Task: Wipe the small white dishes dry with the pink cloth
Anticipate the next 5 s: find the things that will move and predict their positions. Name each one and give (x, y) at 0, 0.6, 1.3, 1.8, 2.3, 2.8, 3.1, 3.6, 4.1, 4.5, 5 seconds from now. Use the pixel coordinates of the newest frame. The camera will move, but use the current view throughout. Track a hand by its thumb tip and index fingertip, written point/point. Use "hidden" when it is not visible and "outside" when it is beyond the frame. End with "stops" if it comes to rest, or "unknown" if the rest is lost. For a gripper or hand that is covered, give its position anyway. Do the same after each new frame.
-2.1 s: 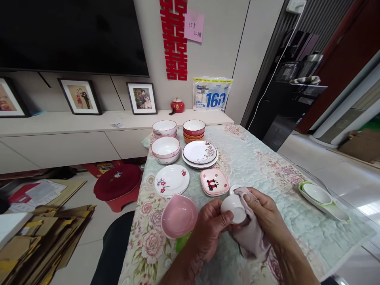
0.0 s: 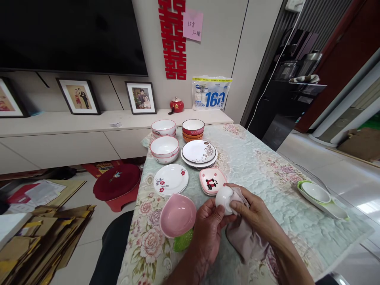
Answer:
small white dish: (226, 200) (231, 207) (230, 206) (232, 209) (231, 205) (231, 211) (229, 206) (232, 211) (231, 206) (227, 203) (226, 201)
left hand: (230, 204)/(230, 201) (232, 206)/(233, 205) (234, 210)/(232, 211) (235, 212)/(232, 212) (234, 211)/(231, 209) (238, 215)/(231, 217) (235, 211)/(231, 211) (239, 215)/(233, 214) (234, 209)/(232, 205) (232, 207)/(230, 200) (226, 201)/(225, 193)
right hand: (231, 199)/(225, 187) (237, 194)/(233, 201) (236, 193)/(227, 198) (238, 194)/(237, 205) (239, 191)/(236, 202) (232, 196)/(233, 206) (234, 193)/(232, 203) (236, 197)/(236, 202) (239, 194)/(233, 194) (228, 200)/(227, 195) (236, 196)/(234, 203)

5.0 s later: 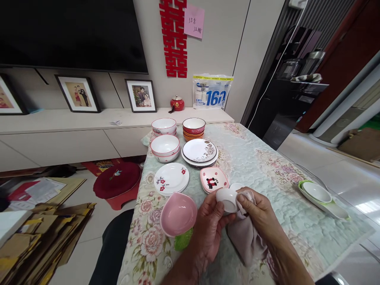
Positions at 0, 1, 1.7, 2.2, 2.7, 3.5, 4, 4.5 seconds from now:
small white dish: (227, 200) (229, 213) (227, 205) (224, 207) (222, 202) (226, 204) (225, 203) (224, 202)
pink cloth: (245, 236) (244, 246) (243, 245) (239, 244) (236, 246) (242, 246) (237, 246) (240, 243)
left hand: (228, 201)/(226, 192) (218, 194)/(238, 209) (230, 203)/(228, 187) (221, 196)/(236, 198) (226, 201)/(227, 190) (229, 200)/(237, 192) unknown
right hand: (237, 195)/(235, 202) (231, 202)/(229, 207) (226, 202)/(228, 207) (228, 211)/(225, 217) (228, 204)/(222, 204) (232, 216)/(229, 217) (231, 202)/(224, 203) (231, 206)/(230, 200)

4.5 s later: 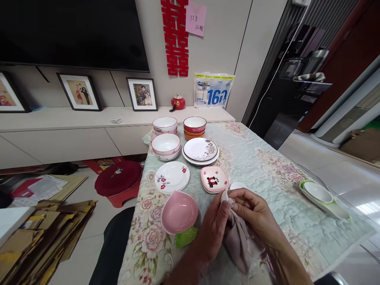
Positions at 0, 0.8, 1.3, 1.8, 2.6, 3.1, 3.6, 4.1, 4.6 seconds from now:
pink cloth: (240, 241) (238, 246) (239, 244) (245, 233) (239, 238) (237, 239) (241, 238) (235, 237) (236, 235)
left hand: (229, 200)/(234, 186) (231, 204)/(224, 187) (232, 202)/(232, 189) unknown
right hand: (232, 205)/(231, 199) (229, 206)/(226, 208) (232, 200)/(228, 200) (244, 194)/(243, 192) (234, 198)/(225, 191) (229, 199)/(223, 191) (238, 202)/(227, 193) (228, 197)/(226, 206) (230, 198)/(230, 205)

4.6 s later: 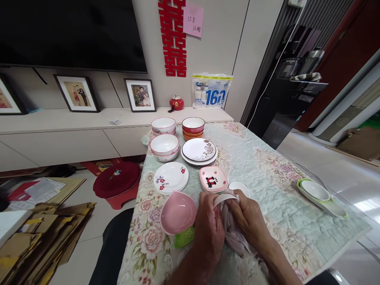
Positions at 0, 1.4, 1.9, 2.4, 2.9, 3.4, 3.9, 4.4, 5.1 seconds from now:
small white dish: (224, 201) (255, 195) (323, 184) (318, 188) stops
small white dish: (240, 189) (240, 189) (240, 189) (240, 189) (240, 189) (240, 192) (231, 204) (213, 189) (230, 203)
pink cloth: (235, 234) (248, 241) (248, 238) (248, 237) (248, 239) (247, 238) (247, 247) (233, 248) (247, 222)
left hand: (215, 204)/(223, 199) (232, 206)/(230, 200) (231, 217)/(231, 207) (230, 217)/(232, 206) (231, 220)/(233, 208) (229, 219)/(232, 208) (217, 190)/(235, 193) (201, 184)/(209, 176) (233, 202)/(237, 192)
right hand: (229, 197)/(228, 204) (249, 188)/(247, 195) (331, 186)/(328, 190) (319, 193)/(323, 189) (279, 179)/(274, 177) (244, 187)/(247, 191) (236, 189)/(239, 197) (221, 213)/(218, 215) (242, 190)/(235, 188)

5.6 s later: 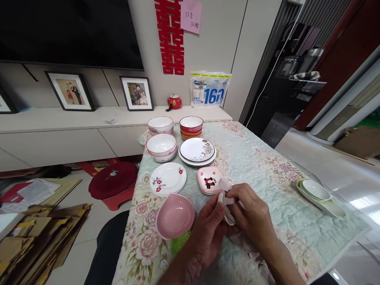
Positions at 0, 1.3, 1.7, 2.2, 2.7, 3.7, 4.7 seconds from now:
small white dish: (226, 208) (224, 205) (223, 201) (224, 204) (222, 206) stops
pink cloth: (238, 231) (242, 237) (242, 246) (238, 245) (237, 244) (234, 238) (236, 237)
left hand: (225, 202)/(234, 195) (236, 218)/(225, 188) (230, 208)/(227, 189) (234, 212)/(229, 192) (233, 213)/(232, 191) (218, 204)/(221, 202) (216, 205)/(222, 203)
right hand: (232, 198)/(226, 200) (229, 200)/(227, 197) (227, 209)/(225, 215) (230, 201)/(226, 205) (230, 199)/(224, 198) (228, 204)/(230, 213) (226, 202)/(231, 216)

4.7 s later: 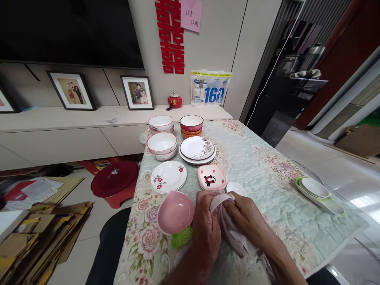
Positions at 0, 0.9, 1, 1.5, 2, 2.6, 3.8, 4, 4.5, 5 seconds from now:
small white dish: (220, 202) (220, 201) (219, 201) (223, 204) (222, 202) (219, 200) (223, 201) (226, 205) (226, 206) (226, 211)
pink cloth: (234, 232) (234, 232) (233, 230) (234, 232) (235, 233) (232, 229) (237, 233) (244, 236) stops
left hand: (215, 201)/(221, 199) (214, 202)/(221, 200) (214, 200)/(221, 199) (221, 205)/(226, 207) (220, 201)/(225, 198) (214, 199)/(221, 196) (227, 204)/(224, 182) (229, 205)/(227, 183) (227, 202)/(229, 187) (220, 195)/(232, 199)
right hand: (225, 199)/(229, 212) (225, 198)/(228, 210) (224, 197)/(229, 211) (231, 201)/(228, 205) (228, 199)/(230, 208) (224, 197)/(225, 209) (230, 199)/(223, 201) (229, 206)/(224, 213) (228, 204)/(222, 206) (227, 204)/(218, 204)

